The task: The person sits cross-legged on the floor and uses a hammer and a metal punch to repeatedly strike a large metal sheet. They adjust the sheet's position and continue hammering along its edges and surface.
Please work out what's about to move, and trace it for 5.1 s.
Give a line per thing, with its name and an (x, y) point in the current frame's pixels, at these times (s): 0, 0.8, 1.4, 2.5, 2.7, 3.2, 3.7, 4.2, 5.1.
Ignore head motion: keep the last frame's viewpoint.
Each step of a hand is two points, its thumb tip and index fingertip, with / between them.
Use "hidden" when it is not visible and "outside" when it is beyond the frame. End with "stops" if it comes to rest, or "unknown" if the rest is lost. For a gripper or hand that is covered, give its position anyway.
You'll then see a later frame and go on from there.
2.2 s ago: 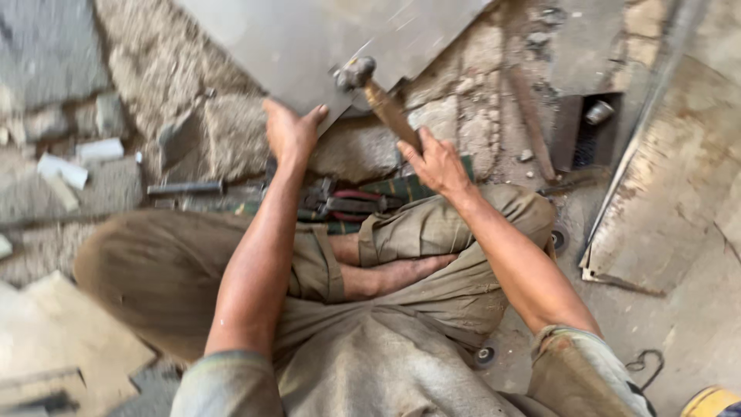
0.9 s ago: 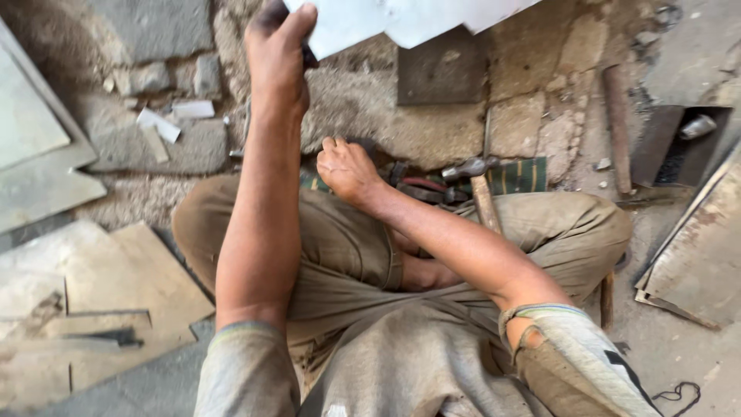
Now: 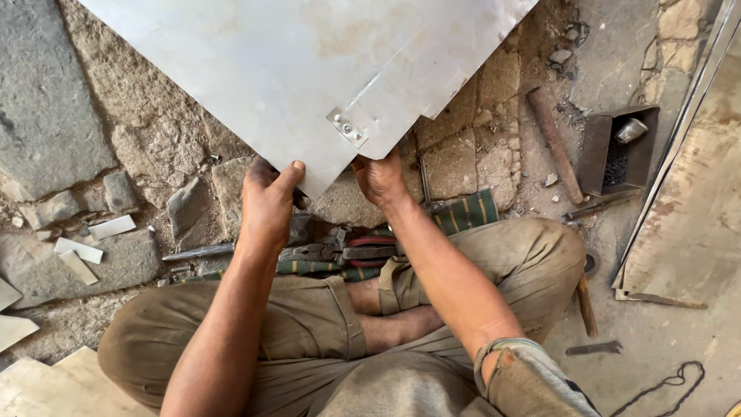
large notched metal sheet: (318, 58) (320, 61) (322, 54) (321, 0) outside (281, 24) (292, 7) outside outside
ball-peen hammer with wooden handle: hidden hidden (446, 274) (398, 176) (386, 212) (327, 197) (387, 178) (374, 162) hidden
left hand: (299, 165)/(291, 149) (302, 160)/(294, 154) (312, 153)/(282, 144) (304, 147)/(276, 140) (266, 187)/(245, 173) (211, 165)/(182, 162) (287, 147)/(253, 148) (315, 148)/(283, 147) (189, 181)/(191, 185)
right hand: (367, 149)/(358, 120) (390, 126)/(352, 120) (435, 277)/(458, 246) (401, 207)/(414, 169) (387, 229)/(395, 188) (336, 226)/(340, 173) (399, 204)/(405, 156) (383, 188)/(385, 148) unknown

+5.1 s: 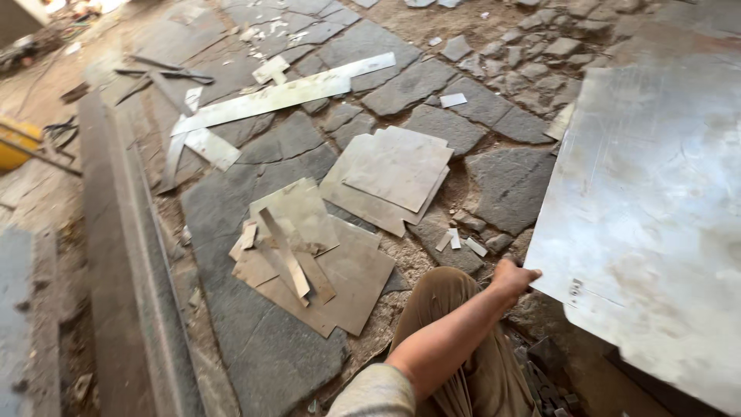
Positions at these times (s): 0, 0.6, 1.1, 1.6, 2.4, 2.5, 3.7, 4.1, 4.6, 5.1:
large notched metal sheet: (654, 220) (651, 257) (683, 293) (692, 381) (669, 348) (670, 349) (648, 353) (647, 341) (648, 338) (649, 331)
small hollow metal cylinder: hidden hidden hidden (549, 297) (607, 410) (604, 397) outside (588, 380) (592, 395) (592, 395)
left hand: (542, 276)/(531, 277) (536, 265)/(529, 261) (524, 260)/(511, 249) (560, 313)/(560, 301) (583, 299)/(575, 297) (590, 297)/(580, 293) (576, 307)/(566, 297) (575, 315)/(559, 297) (576, 306)/(558, 287) (574, 299)/(559, 275)

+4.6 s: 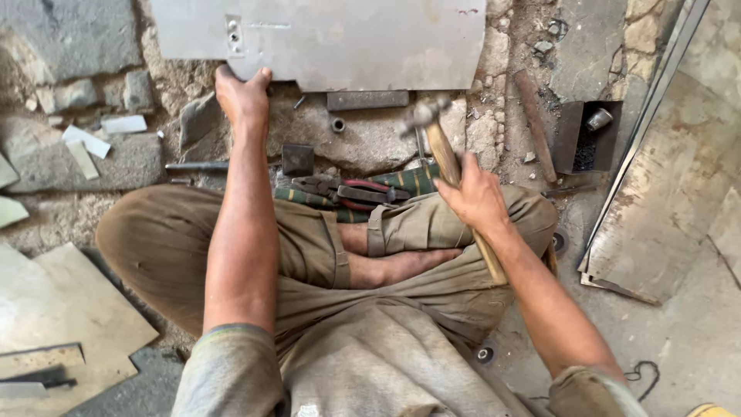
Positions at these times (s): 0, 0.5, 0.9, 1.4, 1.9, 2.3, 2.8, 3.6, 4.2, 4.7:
large notched metal sheet: (322, 39) (315, 33) (288, 23) outside outside (270, 12) (342, 58) (327, 57) (331, 62) (343, 58)
ball-peen hammer with wooden handle: (454, 180) (419, 118) (427, 109) (434, 110) (459, 107) (493, 153) (496, 224) stops
thin metal punch: (419, 144) (419, 144) (419, 144) (419, 144) (419, 144) (419, 144) (419, 144) (419, 144) (419, 144) (446, 127)
left hand: (265, 71)/(238, 68) (257, 65)/(224, 55) (218, 43)/(176, 25) (175, 14)/outside outside (199, 33)/(175, 33) (289, 114)/(270, 106) (287, 115)/(278, 114) (279, 117)/(264, 115) (415, 137)/(402, 131)
right hand: (433, 183)/(459, 167) (419, 137)/(425, 109) (424, 132)/(430, 104) (433, 130)/(441, 100) (448, 129)/(459, 98) (474, 148)/(486, 120) (492, 214)/(489, 195) (487, 216)/(487, 194) stops

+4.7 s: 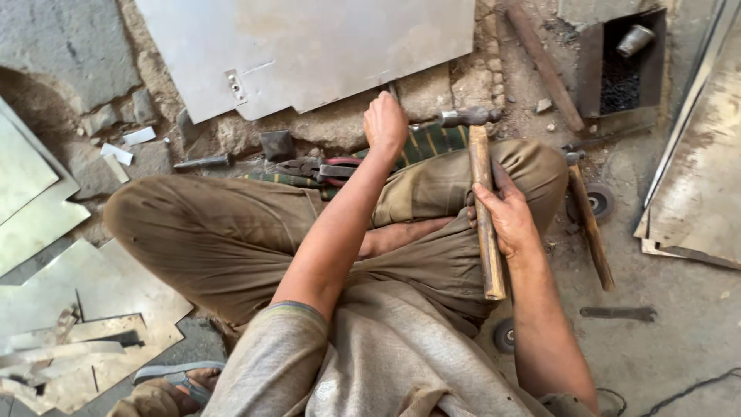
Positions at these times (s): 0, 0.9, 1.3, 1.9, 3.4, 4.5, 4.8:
large notched metal sheet: (310, 49) (310, 49) (310, 49) (310, 49) (294, 19) (308, 36) (304, 30)
ball-peen hammer with wooden handle: (484, 199) (426, 151) (407, 161) (547, 169) (371, 98) (443, 150) (436, 152)
thin metal punch: (394, 95) (263, 91) (262, 89) (277, 108) (222, 105) (246, 140) (246, 133)
left hand: (405, 110)/(390, 106) (289, 81)/(275, 73) (291, 80)/(278, 76) (314, 102)/(308, 93) (264, 89)/(241, 96) (276, 120)/(273, 128) (271, 119)/(269, 124)
right hand: (476, 186)/(485, 156) (418, 197)/(422, 189) (405, 201)/(411, 196) (409, 189)/(408, 167) (387, 134)/(405, 137) (449, 168)/(439, 183) (445, 173)/(438, 188)

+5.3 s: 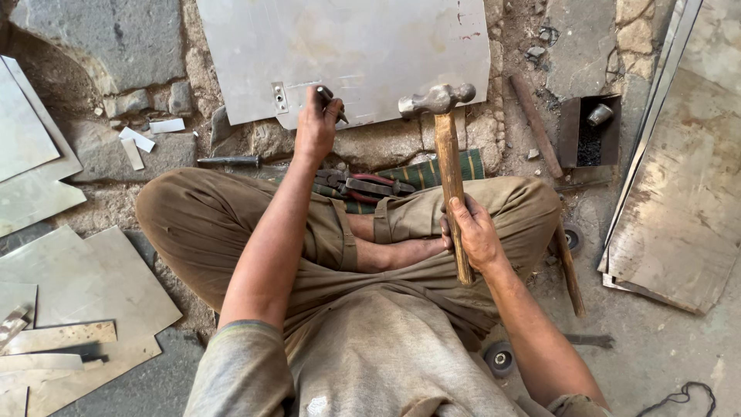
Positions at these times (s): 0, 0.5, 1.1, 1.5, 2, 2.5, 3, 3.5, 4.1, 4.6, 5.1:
large notched metal sheet: (345, 56) (345, 56) (346, 64) (349, 48) (343, 49) (299, 68) (290, 67) (290, 67) (290, 67) (290, 67) (296, 50)
ball-peen hammer with wooden handle: (450, 180) (409, 151) (418, 156) (477, 105) (391, 133) (469, 176) (470, 190) (451, 183) (454, 140) (447, 171) (431, 145)
thin metal punch: (331, 104) (345, 114) (293, 162) (284, 118) (277, 114) (212, 128) (200, 138) (321, 108) (352, 113) (341, 106) (283, 132)
left hand: (340, 98)/(331, 92) (356, 113)/(355, 106) (296, 132)/(294, 140) (300, 111)/(282, 116) (294, 104)/(271, 111) (226, 110)/(223, 118) (211, 119)/(213, 123) (317, 98)/(311, 95) (360, 114)/(356, 108) (345, 106)/(346, 100) (308, 115)/(297, 121)
right hand: (456, 196)/(445, 207) (425, 188)/(435, 190) (426, 184)/(429, 190) (447, 171)/(444, 161) (406, 157)/(420, 157) (473, 190)/(462, 204) (476, 202)/(464, 216) (457, 203)/(446, 214) (433, 183)/(437, 175) (453, 196)/(448, 204) (438, 179)/(436, 181)

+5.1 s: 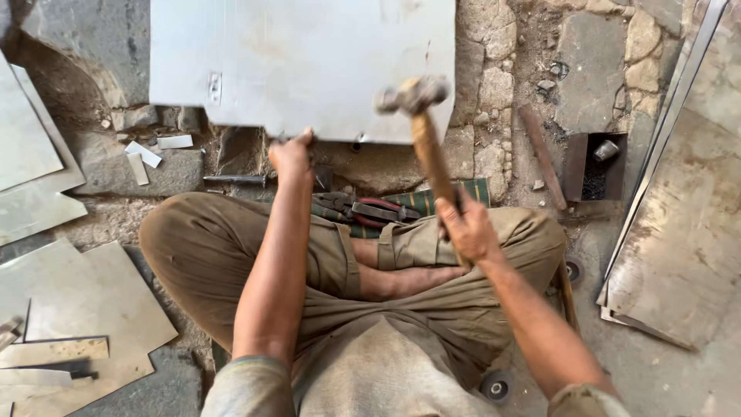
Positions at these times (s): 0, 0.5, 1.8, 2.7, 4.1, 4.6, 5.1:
large notched metal sheet: (303, 65) (289, 49) (240, 74) (246, 71) (246, 71) (256, 50) (274, 59)
ball-peen hammer with wooden handle: (434, 164) (403, 144) (462, 199) (458, 203) (458, 170) (505, 130) (433, 144)
thin metal punch: (285, 144) (308, 111) (230, 122) (265, 113) (306, 112) (317, 115) (322, 113)
left hand: (311, 128)/(300, 133) (327, 108)/(303, 110) (249, 119)/(235, 118) (272, 106)/(264, 103) (321, 111)/(322, 109) (341, 117)/(316, 118) (342, 113)/(307, 109)
right hand: (441, 198)/(438, 200) (409, 165)/(422, 157) (468, 204)/(452, 219) (465, 209)/(449, 225) (457, 204)/(452, 207) (481, 192)/(472, 185) (429, 173)/(438, 173)

